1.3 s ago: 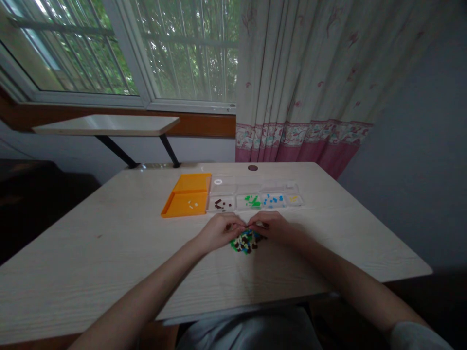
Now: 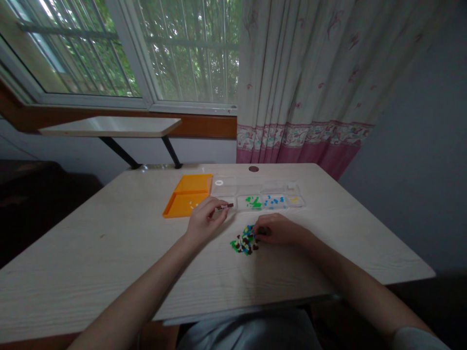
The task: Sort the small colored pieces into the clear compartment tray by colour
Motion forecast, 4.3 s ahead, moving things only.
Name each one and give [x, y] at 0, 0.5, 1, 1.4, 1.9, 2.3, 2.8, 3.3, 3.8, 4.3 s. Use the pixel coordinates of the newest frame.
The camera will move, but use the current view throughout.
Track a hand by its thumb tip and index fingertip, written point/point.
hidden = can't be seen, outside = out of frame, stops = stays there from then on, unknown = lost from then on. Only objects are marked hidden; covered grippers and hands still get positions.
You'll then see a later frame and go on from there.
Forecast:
long brown piece: [231, 205] [220, 201] stops
small blue piece: hidden hidden [249, 224] [248, 226] [248, 223] [260, 209] [270, 197] [273, 200] [273, 200] hidden
small green piece: hidden hidden hidden hidden hidden hidden hidden [242, 224] [245, 222] [253, 212]
left hand: [227, 209]/[228, 206] [217, 202]/[216, 200] [242, 225]/[244, 224] [244, 227]/[247, 226] [241, 228]/[244, 225] [233, 247]/[234, 243] [237, 243]/[237, 244] [236, 226]/[242, 226] [241, 225]/[243, 225] [235, 231]/[237, 231]
right hand: [260, 237]/[256, 237] [260, 237]/[256, 237] [253, 226]/[253, 224] [250, 230]/[251, 225] [251, 227]/[251, 222] [262, 213]/[261, 210] [273, 200]/[272, 197] [278, 197]/[275, 194] [246, 227]/[246, 226] [255, 217]/[252, 214]

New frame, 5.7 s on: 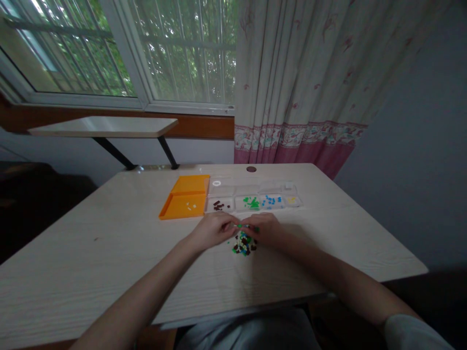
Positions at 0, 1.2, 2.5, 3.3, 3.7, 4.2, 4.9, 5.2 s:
small green piece: [240, 226] [256, 201] hidden hidden hidden hidden hidden hidden
small green piece: hidden hidden [242, 224] [258, 204] [257, 203] [254, 198] hidden hidden
left hand: [236, 228]/[239, 225] [220, 243]/[225, 245] [239, 224]/[238, 227] [234, 235]/[236, 238] [236, 238]/[237, 238] [231, 232]/[236, 233] [233, 232]/[237, 234] [235, 233]/[238, 236]
right hand: [242, 231]/[241, 227] [260, 204]/[257, 201] [245, 227]/[242, 225] [262, 206]/[259, 205] [262, 205]/[259, 204] [258, 199]/[257, 199] [260, 222]/[257, 223] [259, 226]/[254, 227]

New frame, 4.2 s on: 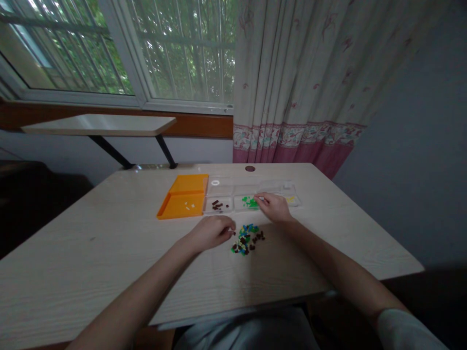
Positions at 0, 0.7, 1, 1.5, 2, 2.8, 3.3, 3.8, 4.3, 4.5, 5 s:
small brown piece: hidden [235, 233] [236, 234] [228, 208] [226, 206] hidden hidden hidden hidden hidden hidden
small blue piece: hidden hidden [251, 226] [252, 224] [252, 223] [244, 223] [244, 219] [257, 206] [269, 196] [268, 198] hidden
small blue piece: hidden hidden hidden hidden hidden hidden hidden [246, 227] [240, 218] stops
left hand: [229, 232]/[234, 233] [232, 232]/[236, 234] [233, 232]/[236, 235] [224, 213]/[226, 211] [221, 209]/[223, 207] [242, 227]/[243, 225] [241, 221]/[243, 219] [242, 227]/[247, 226] [237, 219]/[239, 220] [238, 218]/[238, 219] [241, 219]/[241, 217]
right hand: [256, 199]/[256, 198] [258, 222]/[256, 222] [258, 225]/[253, 226] [257, 223]/[255, 222] [257, 223]/[255, 223] [248, 225]/[247, 224] [247, 221]/[247, 219] [256, 206]/[256, 205] [272, 196]/[270, 194] [274, 194]/[271, 192] [246, 220]/[243, 214]

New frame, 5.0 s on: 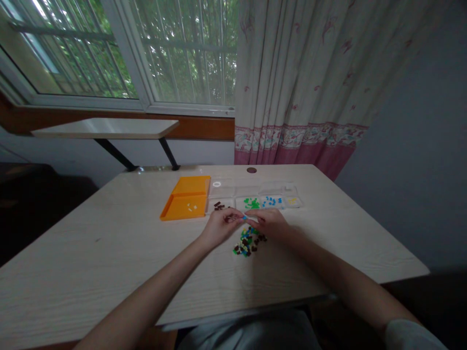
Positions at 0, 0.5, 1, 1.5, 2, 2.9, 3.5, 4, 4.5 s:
small blue piece: [244, 219] [258, 205] [261, 200] [259, 199] [266, 200] hidden hidden hidden hidden
small yellow piece: hidden [245, 229] [245, 229] [244, 229] [242, 229] [247, 220] [261, 205] [295, 198] hidden
left hand: [243, 220]/[243, 219] [243, 225]/[246, 225] [242, 229]/[247, 230] [242, 229]/[246, 230] [240, 226]/[243, 228] [244, 224]/[246, 223] [243, 231]/[247, 233] [241, 227]/[243, 228] [244, 224]/[242, 224]
right hand: [248, 222]/[245, 216] [257, 209]/[255, 205] [262, 204]/[260, 200] [262, 202]/[260, 198] [269, 203]/[265, 200] [252, 220]/[250, 220] [263, 207]/[259, 206] [298, 197]/[296, 198] [275, 203]/[272, 202]

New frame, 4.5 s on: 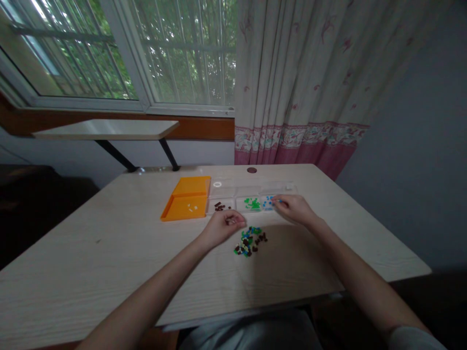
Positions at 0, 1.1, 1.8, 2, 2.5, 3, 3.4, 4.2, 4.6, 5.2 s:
small white piece: [246, 224] [247, 220] [235, 212] [213, 201] [195, 200] [196, 205] stops
small green piece: hidden hidden hidden hidden hidden [251, 227] [247, 226] [255, 209] [257, 206] [256, 204]
left hand: [245, 224]/[243, 224] [248, 225]/[246, 222] [232, 214]/[233, 213] [211, 204]/[211, 202] [191, 202]/[191, 199] [235, 224]/[238, 221] [243, 230]/[244, 228] [240, 230]/[244, 232] stops
right hand: [276, 203]/[272, 202] [249, 224]/[249, 223] [259, 231]/[257, 231] [260, 231]/[258, 231] [260, 232]/[257, 234] [258, 231]/[253, 228] [251, 229]/[249, 225] [257, 214]/[255, 210] [260, 210]/[258, 207] [263, 203]/[260, 198]

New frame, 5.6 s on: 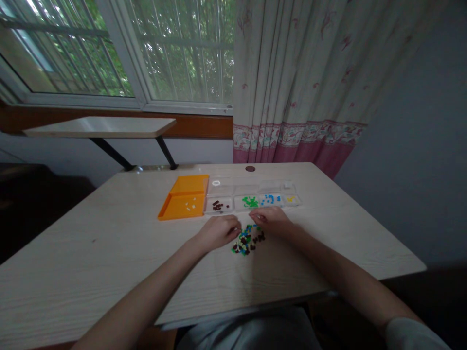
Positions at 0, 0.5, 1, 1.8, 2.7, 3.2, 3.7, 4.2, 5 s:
small green piece: hidden [244, 223] [253, 210] [257, 203] hidden hidden hidden hidden hidden
small green piece: hidden hidden hidden hidden [243, 226] [244, 220] [255, 204] [256, 203] [254, 197]
left hand: [238, 231]/[240, 232] [241, 226]/[241, 226] [240, 229]/[246, 229] [241, 230]/[244, 230] [241, 227]/[243, 228] [242, 222]/[241, 222] [242, 228]/[249, 226] [239, 227]/[242, 226] [239, 221]/[240, 223]
right hand: [253, 217]/[250, 216] [248, 227]/[246, 225] [255, 213]/[254, 212] [262, 204]/[259, 203] [253, 214]/[251, 214] [246, 225]/[244, 221] [257, 208]/[255, 204] [259, 206]/[258, 203] [258, 199]/[256, 194]

